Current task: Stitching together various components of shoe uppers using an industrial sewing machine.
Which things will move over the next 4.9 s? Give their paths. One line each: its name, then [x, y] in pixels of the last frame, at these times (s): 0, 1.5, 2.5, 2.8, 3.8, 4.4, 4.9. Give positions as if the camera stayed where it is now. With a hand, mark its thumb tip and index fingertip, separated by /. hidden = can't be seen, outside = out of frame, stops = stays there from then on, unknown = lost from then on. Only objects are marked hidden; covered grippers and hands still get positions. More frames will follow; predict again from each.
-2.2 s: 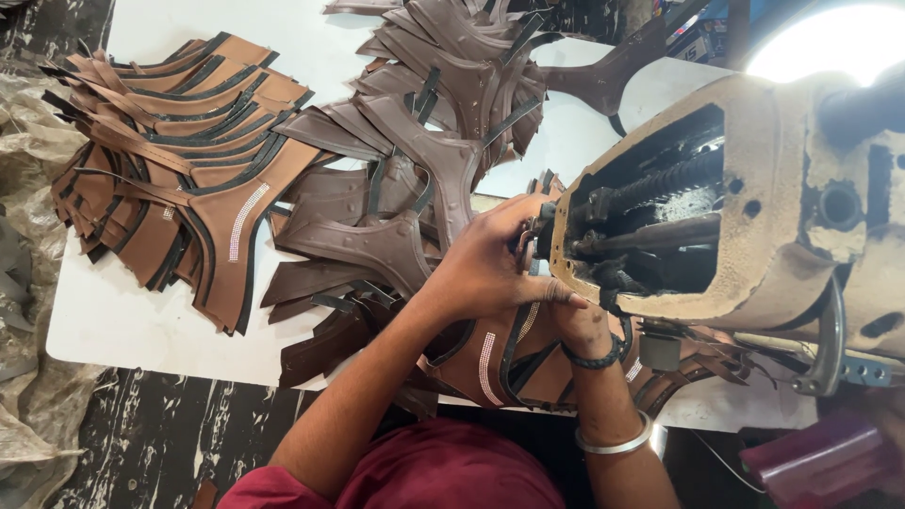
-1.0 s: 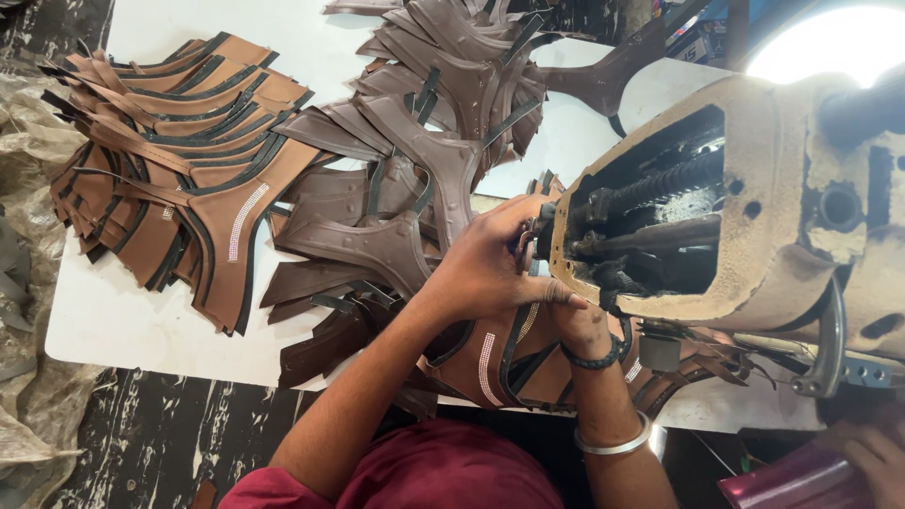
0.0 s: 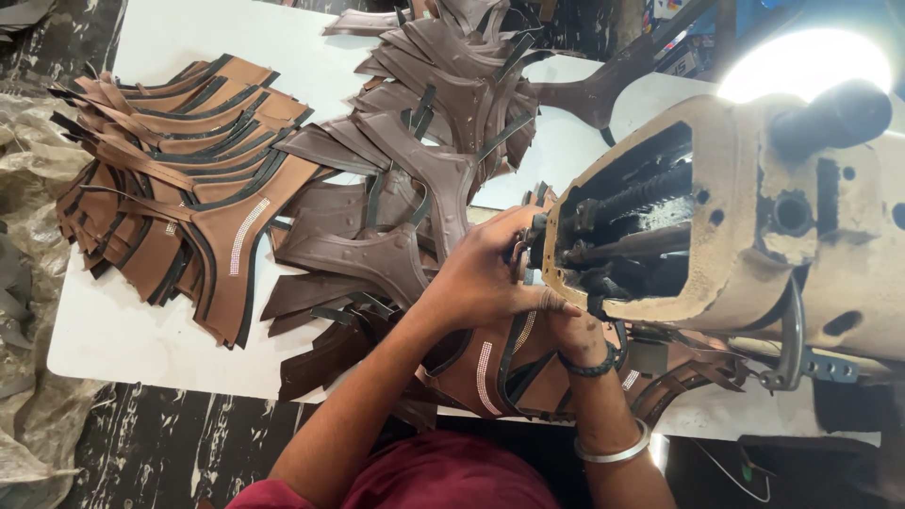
tan Y-shaped shoe upper with rhinestone strip: [471, 370] [488, 349] [492, 335] [493, 313] [496, 222] [503, 166] [497, 105]
left hand: [561, 305]/[560, 227] [493, 312]/[498, 260] [494, 324]/[502, 274] [496, 308]/[482, 241] [497, 282]/[483, 252] [500, 264]/[507, 243] [503, 200]/[498, 182]
right hand: [539, 276]/[530, 253] [495, 398]/[501, 398] [513, 391]/[522, 381] [517, 371]/[524, 360] [515, 362]/[512, 364] [501, 335]/[491, 343] [525, 302]/[509, 302]

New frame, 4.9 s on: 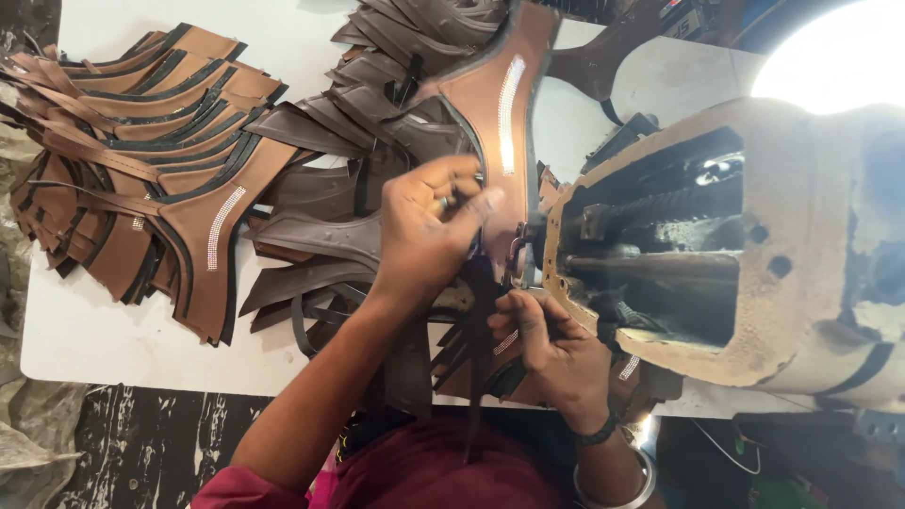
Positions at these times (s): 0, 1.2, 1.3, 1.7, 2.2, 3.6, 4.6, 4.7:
tan Y-shaped shoe upper with rhinestone strip: [488, 96] [559, 172] stops
tan Y-shaped shoe upper with rhinestone strip: hidden [644, 379] [644, 379] [613, 400] [631, 412] [503, 377] stops
bunch of dark brown stitched shoe uppers: [322, 283] [352, 306] [348, 277] [375, 221] [365, 228] [386, 196] stops
left hand: [497, 197]/[490, 175] [347, 302]/[352, 292] [337, 259]/[347, 253] [369, 185]/[420, 122] [405, 228]/[346, 150] [494, 310]/[491, 268] [502, 316]/[498, 270] [506, 328]/[500, 278]
right hand: [521, 301]/[504, 300] [487, 356]/[491, 329] [533, 339]/[548, 314] [601, 315]/[635, 305] [643, 363]/[688, 337] [514, 357]/[526, 304] [545, 397]/[544, 380] [546, 398]/[547, 383]

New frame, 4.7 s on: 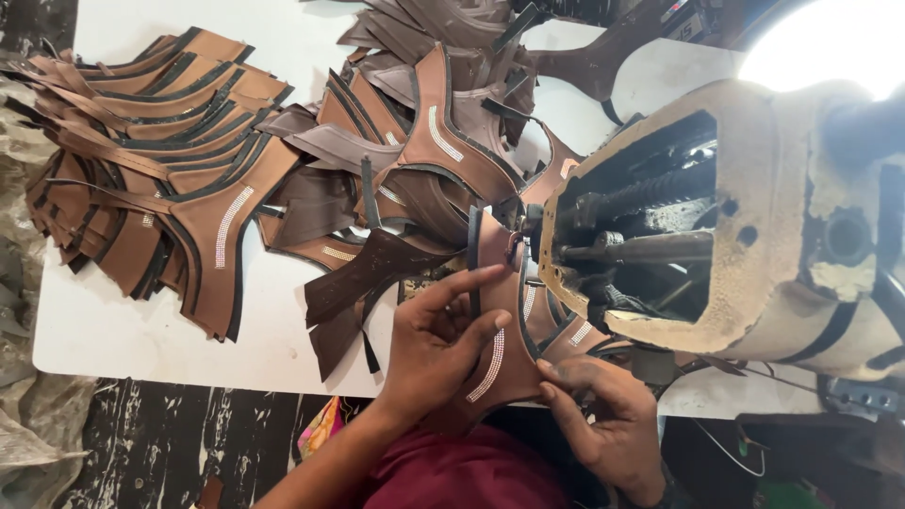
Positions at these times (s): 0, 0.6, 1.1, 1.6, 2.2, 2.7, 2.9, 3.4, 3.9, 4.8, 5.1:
tan Y-shaped shoe upper with rhinestone strip: [506, 363] [508, 367] [507, 357] [507, 311] [500, 257] [499, 217] [499, 207] [490, 225] [480, 239] [497, 267] [488, 252]
left hand: [506, 319]/[500, 270] [506, 337]/[500, 277] [505, 331]/[496, 271] [509, 335]/[500, 257] [489, 275]/[514, 215] [500, 232]/[527, 187] [503, 225]/[528, 184] [493, 237]/[511, 171] [487, 245]/[478, 187] [504, 268]/[469, 233] [500, 255]/[482, 214]
right hand: [547, 390]/[548, 376] [547, 394]/[543, 364] [549, 390]/[545, 362] [545, 358]/[535, 335] [528, 316]/[534, 293] [519, 320]/[521, 286] [520, 305]/[520, 275] [586, 315]/[533, 251] [622, 313]/[601, 263] [814, 385]/[849, 357] [836, 383]/[882, 368]

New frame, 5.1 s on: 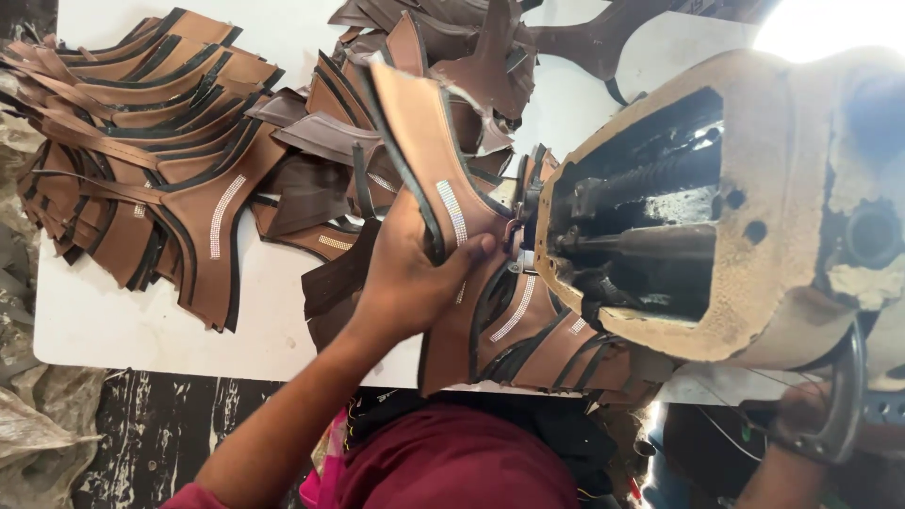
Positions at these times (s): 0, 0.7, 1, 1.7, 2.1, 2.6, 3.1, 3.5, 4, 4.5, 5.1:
tan Y-shaped shoe upper with rhinestone strip: [474, 236] [468, 230] [468, 229] [486, 256] [481, 260] [481, 258] [486, 230] [505, 183] [548, 118] [409, 148] [399, 286]
left hand: [491, 239]/[473, 196] [485, 237]/[467, 182] [483, 239]/[464, 170] [500, 258]/[474, 225] [489, 261]/[458, 229] [486, 261]/[457, 234] [504, 278]/[479, 238] [499, 316]/[490, 257] [492, 248]/[506, 198] [495, 233]/[471, 212] [480, 353]/[502, 358]
right hand: [848, 369]/[896, 354] [771, 374]/[857, 383] [789, 401]/[900, 412] [523, 347]/[553, 291] [520, 353]/[523, 316] [530, 361]/[529, 324] [533, 357]/[535, 323] [519, 327]/[523, 306] [522, 331]/[522, 312] [496, 347]/[496, 333] [402, 359]/[401, 310]

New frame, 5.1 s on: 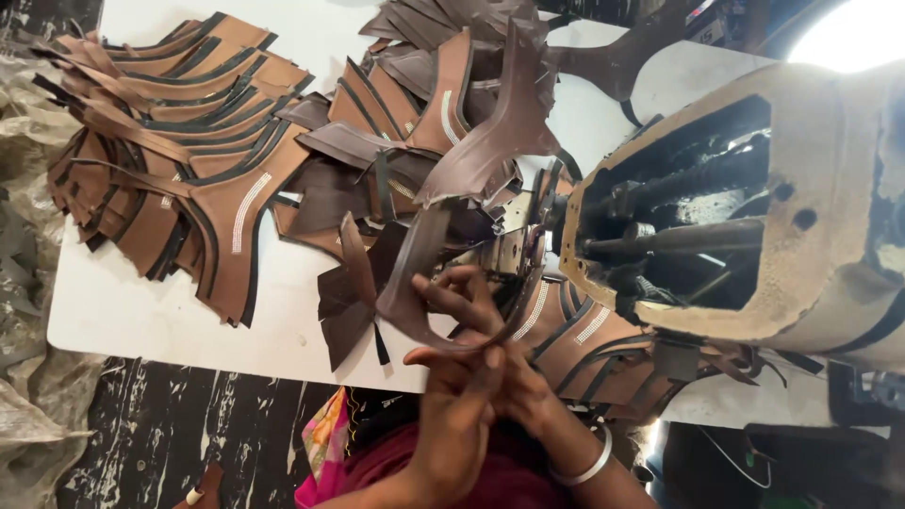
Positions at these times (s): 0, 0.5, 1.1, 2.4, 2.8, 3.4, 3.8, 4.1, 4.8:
tan Y-shaped shoe upper with rhinestone strip: [417, 290] [478, 366] [486, 367] [481, 365] [483, 378] [527, 270] [486, 384] [486, 382] [484, 376]
left hand: [496, 357]/[516, 364] [515, 307]/[498, 244] [504, 298]/[485, 224] [508, 269]/[487, 211] [504, 362]/[465, 279] outside/[645, 498] [439, 300]/[410, 255] [485, 314]/[478, 264] [494, 344]/[501, 298]
right hand: [416, 362]/[417, 314] [487, 404]/[482, 385] [495, 401]/[496, 382] [493, 410]/[498, 396] [493, 424]/[511, 413] [495, 418]/[511, 404] [503, 425]/[509, 416] [502, 418]/[513, 413] [496, 416]/[500, 403]

